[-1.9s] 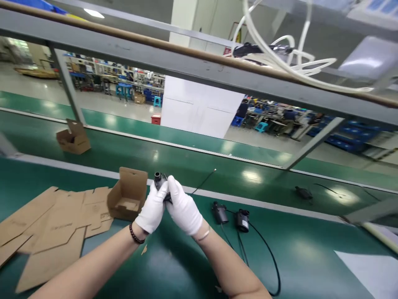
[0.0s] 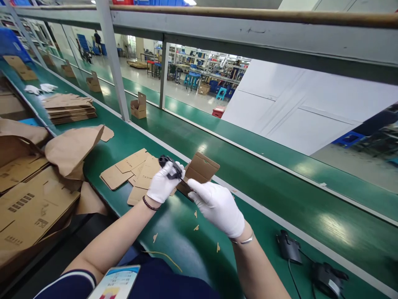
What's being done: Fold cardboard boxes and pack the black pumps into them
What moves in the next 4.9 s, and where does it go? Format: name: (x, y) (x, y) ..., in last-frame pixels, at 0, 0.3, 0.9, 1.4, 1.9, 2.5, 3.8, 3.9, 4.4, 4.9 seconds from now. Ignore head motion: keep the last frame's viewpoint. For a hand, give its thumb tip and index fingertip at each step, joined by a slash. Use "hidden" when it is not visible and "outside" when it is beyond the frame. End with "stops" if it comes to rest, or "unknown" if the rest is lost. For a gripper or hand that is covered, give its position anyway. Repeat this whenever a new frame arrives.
black pump with cable: (170, 167) (192, 167) (188, 184) (192, 181) (190, 180) (193, 181) (213, 146) stops
brown cardboard box: (199, 172) (199, 172) (199, 172) (199, 172) (199, 172) (205, 174) (217, 143) stops
brown cardboard box: (146, 170) (146, 170) (146, 170) (164, 175) (159, 173) (167, 172) (199, 184) (198, 180) (201, 173) (191, 155)
left hand: (174, 162)/(173, 160) (194, 179)/(185, 155) (166, 161)/(151, 153) (161, 161)/(157, 159) (154, 158)/(151, 154) (157, 152)/(153, 143) (172, 148)/(169, 152) (173, 148)/(167, 150) (188, 162)/(190, 160) (175, 156)/(176, 149)
right hand: (193, 189)/(187, 178) (198, 163)/(195, 154) (184, 192)/(189, 182) (196, 182)/(198, 183) (194, 187)/(197, 188) (203, 184)/(201, 185) (209, 159)/(201, 151) (208, 162)/(196, 154) (209, 170)/(201, 166) (216, 162)/(218, 152)

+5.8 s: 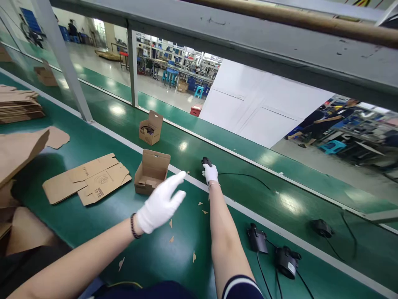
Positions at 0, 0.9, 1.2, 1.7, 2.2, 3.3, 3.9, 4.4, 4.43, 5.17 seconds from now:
black pump with cable: hidden (98, 198) hidden hidden (130, 174) (104, 121) stops
brown cardboard box: (104, 183) (104, 183) (104, 183) (104, 183) (104, 183) (108, 178) (143, 206) (151, 192) (151, 190) (155, 168)
left hand: (180, 187)/(179, 170) (149, 172)/(151, 156) (162, 237)/(169, 174) (150, 190)/(137, 167) (134, 175)/(125, 150) (112, 140)/(111, 148) (123, 156)/(123, 169) (149, 170)/(153, 169) (149, 172)/(152, 169) (147, 171)/(136, 150)

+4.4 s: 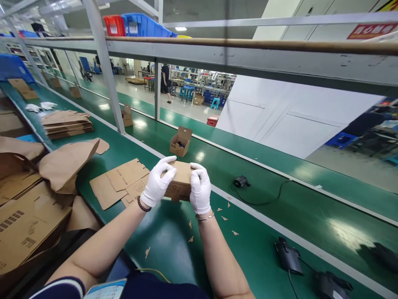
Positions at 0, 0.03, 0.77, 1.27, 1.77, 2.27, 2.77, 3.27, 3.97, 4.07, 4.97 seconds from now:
black pump with cable: (241, 181) (241, 181) (241, 181) (214, 171) (193, 163) (205, 205) (168, 179) (172, 195) (163, 163) (168, 165) (179, 142)
brown cardboard box: (179, 181) (179, 179) (180, 167) (175, 170) stops
brown cardboard box: (134, 189) (134, 189) (134, 189) (134, 189) (134, 189) (134, 189) (134, 189) (134, 189) (134, 189) (134, 189) (152, 171)
left hand: (176, 166)/(177, 167) (176, 168)/(177, 168) (172, 169)/(162, 154) (170, 169)/(163, 154) (209, 165)/(205, 163) (206, 223)/(208, 187) (172, 179)/(171, 172) (183, 211)/(182, 172) (169, 176)/(162, 151) (154, 166)/(149, 150) (150, 151)/(144, 151)
right hand: (194, 170)/(189, 170) (194, 171)/(190, 169) (199, 174)/(198, 168) (207, 159)/(216, 162) (203, 178)/(201, 166) (208, 177)/(207, 176) (190, 214)/(185, 210) (180, 175)/(179, 179) (172, 162)/(170, 155) (174, 164)/(171, 160) (163, 158)/(171, 149)

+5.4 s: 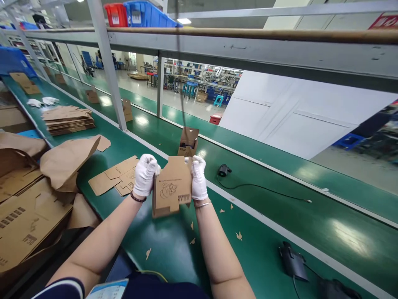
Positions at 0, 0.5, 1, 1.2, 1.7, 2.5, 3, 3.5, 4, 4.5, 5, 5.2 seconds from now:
black pump with cable: (224, 170) (224, 170) (224, 170) (224, 170) (194, 149) (202, 199) (199, 215) (165, 185) (139, 175) (155, 166) (157, 153) (158, 147)
brown cardboard box: (172, 187) (177, 182) (172, 165) (169, 178) (162, 167) (162, 167) (162, 167) (162, 167) (162, 167) (162, 167) (187, 153) (198, 144)
brown cardboard box: (124, 177) (124, 177) (124, 177) (124, 177) (124, 177) (124, 177) (124, 177) (124, 177) (124, 177) (124, 177) (134, 173) (128, 170)
left hand: (155, 158)/(154, 161) (170, 171)/(174, 172) (154, 163)/(154, 154) (163, 172)/(160, 158) (179, 176)/(178, 165) (198, 189)/(203, 187) (190, 224)/(203, 193) (176, 192)/(172, 166) (158, 177)/(153, 165) (142, 161)/(132, 148) (141, 158)/(135, 157) (133, 151)/(130, 154)
right hand: (196, 163)/(187, 156) (191, 174)/(183, 173) (192, 170)/(194, 162) (180, 169)/(179, 165) (197, 155)/(200, 152) (212, 190)/(210, 190) (190, 183)/(194, 183) (184, 198)/(182, 196) (170, 189)/(163, 184) (161, 167)/(160, 165) (188, 165)/(183, 160) (181, 154)/(186, 148)

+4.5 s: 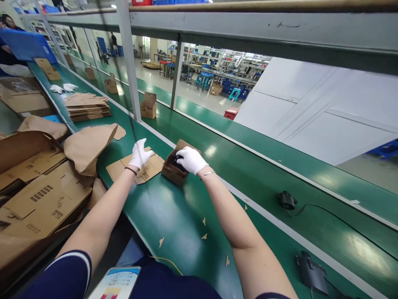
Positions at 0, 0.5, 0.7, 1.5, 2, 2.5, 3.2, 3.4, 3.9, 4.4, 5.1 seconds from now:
black pump with cable: (178, 159) (181, 146) (182, 140) (187, 115) (187, 115) (187, 115) (187, 115) (187, 115) (187, 115) (187, 115) hidden
black pump with cable: (287, 200) (287, 200) (287, 200) (287, 200) (287, 200) (287, 200) (223, 157) (213, 150) (208, 162) (187, 161) (174, 163)
brown cardboard box: (175, 166) (205, 146) (219, 138) (188, 114) stops
brown cardboard box: (146, 169) (148, 163) (143, 160) (165, 175) (208, 176) (202, 176) (182, 160) stops
left hand: (158, 151)/(148, 138) (155, 148)/(149, 147) (148, 141)/(144, 143) (156, 141)/(159, 153) (202, 158)/(200, 158) (199, 185)/(198, 168) (169, 157)/(168, 149) (181, 164)/(177, 151) (213, 154)/(211, 157) (193, 162)/(193, 150) (174, 162)/(173, 154)
right hand: (177, 159)/(176, 157) (203, 159)/(198, 154) (197, 148)/(202, 141) (186, 147)/(180, 145) (216, 170)/(211, 168) (217, 167)/(211, 167) (205, 146)/(213, 146) (209, 148)/(219, 146) (222, 186)/(215, 175) (204, 195)/(197, 192) (190, 187)/(185, 179)

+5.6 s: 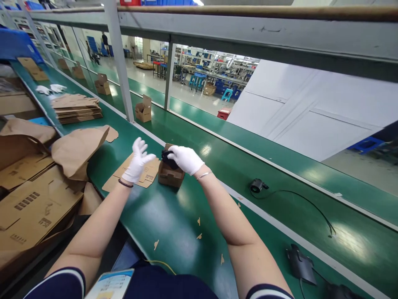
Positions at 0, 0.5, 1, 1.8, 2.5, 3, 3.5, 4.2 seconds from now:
black pump with cable: (169, 157) (178, 154) (200, 135) (200, 135) (200, 135) (200, 135) (200, 135) hidden
black pump with cable: (257, 186) (257, 186) (257, 186) (257, 186) (257, 186) (202, 142) (188, 156) (204, 197)
brown cardboard box: (170, 172) (186, 152) (165, 115) stops
brown cardboard box: (134, 174) (138, 168) (167, 171) (185, 176) (174, 170) (166, 160) stops
left hand: (156, 154)/(144, 137) (146, 152)/(139, 154) (162, 142)/(161, 142) (181, 162)/(182, 163) (168, 165)/(160, 150) (173, 168)/(171, 155) unknown
right hand: (170, 156)/(169, 154) (185, 168)/(180, 159) (182, 151)/(183, 146) (204, 168)/(196, 166) (190, 164)/(188, 157) (196, 143)/(196, 145) (204, 176)/(194, 167) (217, 167)/(215, 166)

